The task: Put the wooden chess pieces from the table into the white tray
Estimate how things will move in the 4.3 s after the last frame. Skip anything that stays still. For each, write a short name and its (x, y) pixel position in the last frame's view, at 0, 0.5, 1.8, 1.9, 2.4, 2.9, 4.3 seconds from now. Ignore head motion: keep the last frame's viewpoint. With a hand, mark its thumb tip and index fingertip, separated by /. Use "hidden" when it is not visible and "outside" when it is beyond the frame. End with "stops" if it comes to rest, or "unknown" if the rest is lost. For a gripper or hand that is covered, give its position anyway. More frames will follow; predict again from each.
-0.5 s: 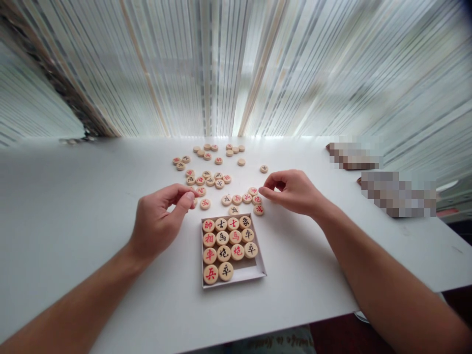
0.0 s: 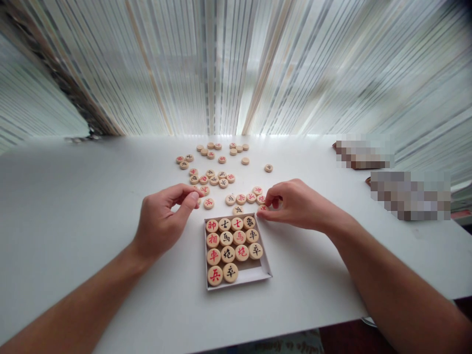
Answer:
wooden chess piece with red 兵: (263, 209) (258, 204) (234, 231) (234, 231) (235, 231) (235, 226) (239, 234)
left hand: (197, 193)/(201, 201) (205, 199)/(210, 206) (238, 237)/(239, 224) (239, 238)/(239, 228) (243, 237)/(243, 224) (240, 234)/(239, 213) (239, 246)/(245, 224)
right hand: (260, 213)/(272, 214) (255, 215)/(256, 207) (232, 250)/(236, 232) (230, 251)/(235, 233) (229, 242)/(237, 237) (237, 230)/(231, 213) (237, 234)/(237, 239)

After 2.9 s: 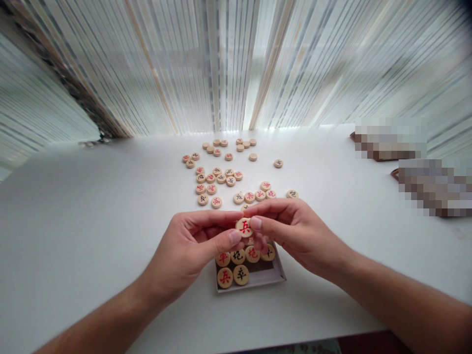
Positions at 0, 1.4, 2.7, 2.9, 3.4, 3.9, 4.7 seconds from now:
wooden chess piece with red 兵: (244, 227) (248, 236) (250, 240) (253, 240) (250, 239) (249, 238) (243, 227)
left hand: (250, 236)/(247, 213) (249, 248)/(254, 225) (246, 248)/(258, 231) (244, 249)/(255, 231) (245, 251)/(256, 232) (245, 249)/(252, 231) (238, 237)/(245, 223)
right hand: (246, 233)/(239, 214) (246, 237)/(246, 241) (244, 259)/(247, 242) (247, 279)/(253, 241) (243, 253)/(246, 246) (250, 278)/(248, 240) (245, 233)/(232, 224)

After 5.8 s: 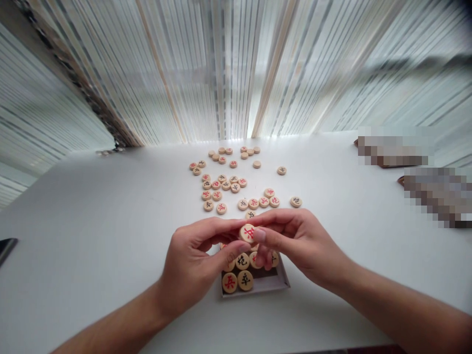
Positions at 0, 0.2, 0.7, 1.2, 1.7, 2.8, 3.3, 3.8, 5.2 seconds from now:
wooden chess piece with red 兵: (249, 234) (247, 230) (248, 235) (246, 234) (248, 237) (258, 256) (257, 256) (256, 256) (246, 235)
left hand: (248, 245)/(253, 223) (247, 241)/(252, 223) (246, 243)/(263, 219) (241, 239)/(255, 219) (249, 247)/(256, 224) (259, 267)/(268, 247) (264, 273)/(268, 247) (261, 268)/(274, 243) (252, 244)/(247, 221)
right hand: (249, 245)/(239, 227) (251, 240)/(239, 225) (249, 256)/(251, 229) (245, 262)/(254, 239) (246, 246)/(254, 242) (245, 286)/(264, 269) (246, 274)/(263, 272) (246, 260)/(264, 269) (250, 246)/(246, 231)

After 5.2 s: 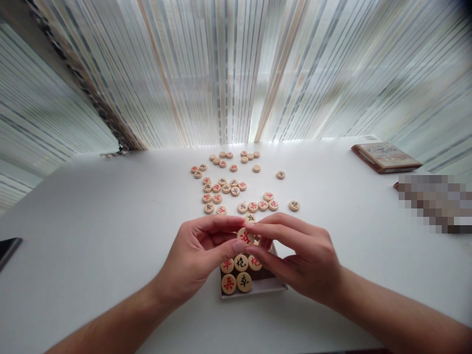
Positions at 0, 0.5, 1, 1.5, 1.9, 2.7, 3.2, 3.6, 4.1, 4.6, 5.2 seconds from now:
wooden chess piece with red 兵: (246, 237) (243, 235) (244, 239) (251, 249) (265, 278) (264, 278) (264, 278) (262, 279) (258, 279) stops
left hand: (251, 246)/(246, 223) (256, 252)/(251, 226) (259, 247)/(247, 244) (247, 235)/(245, 247) (236, 222)/(236, 225) (236, 222)/(238, 227) (235, 223)/(237, 229) (234, 224)/(238, 230) (233, 224)/(238, 234) (233, 225)/(238, 235) (226, 215)/(228, 222)
right hand: (249, 247)/(245, 233) (255, 237)/(245, 234) (250, 247)/(244, 243) (254, 254)/(252, 252) (272, 284)/(264, 279) (276, 293)/(269, 289) (273, 298)/(276, 303) (273, 302)/(274, 305) (275, 300)/(264, 298) (273, 300)/(262, 296) (285, 270)/(276, 274)

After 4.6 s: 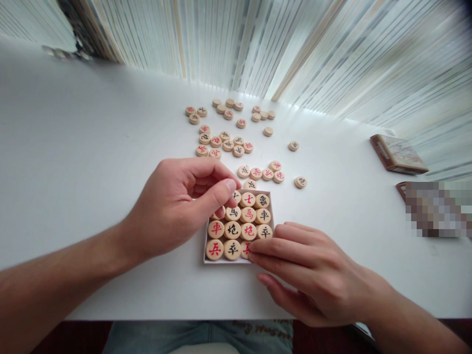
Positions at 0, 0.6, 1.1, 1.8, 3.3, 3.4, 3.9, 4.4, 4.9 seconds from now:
wooden chess piece with red 兵: (267, 175) (267, 175) (267, 175) (271, 179) (262, 209) stops
left hand: (234, 185)/(238, 198) (227, 171)/(228, 180) (210, 151)/(210, 162) (223, 168)/(221, 180) (265, 209)/(268, 204) (265, 209)/(268, 207) (267, 208)/(267, 208) (264, 211)/(263, 209) (264, 221)/(263, 212)
right hand: (261, 272)/(249, 267) (289, 246)/(278, 250) (292, 168)/(287, 169) (269, 183)/(270, 182) (259, 233)/(260, 203) (259, 231)/(259, 203) (259, 225)/(259, 204) (260, 236)/(257, 205) (263, 242)/(261, 206)

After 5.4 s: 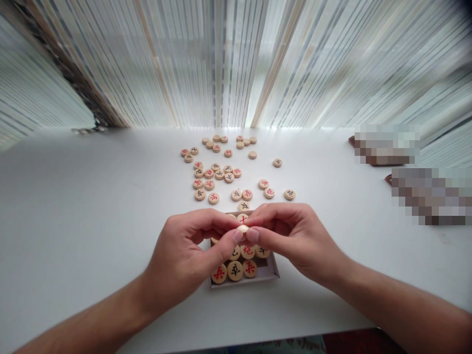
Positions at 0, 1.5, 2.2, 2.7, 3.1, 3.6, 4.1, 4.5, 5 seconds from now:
wooden chess piece with red 兵: (243, 231) (247, 228) (252, 238) (248, 230) (256, 236) (252, 231) (254, 236) (254, 233) (259, 235)
left hand: (247, 235)/(249, 233) (253, 242)/(255, 218) (245, 247)/(264, 230) (243, 237)/(256, 220) (244, 244)/(267, 228) (242, 240)/(261, 224) (244, 243)/(265, 225) (243, 242)/(267, 224) (245, 245)/(271, 230)
right hand: (242, 250)/(243, 230) (250, 263)/(247, 223) (247, 242)/(254, 238) (251, 257)/(240, 222) (242, 263)/(249, 238) (249, 257)/(246, 235) (250, 243)/(250, 238) (253, 264)/(249, 236) (249, 256)/(257, 241)

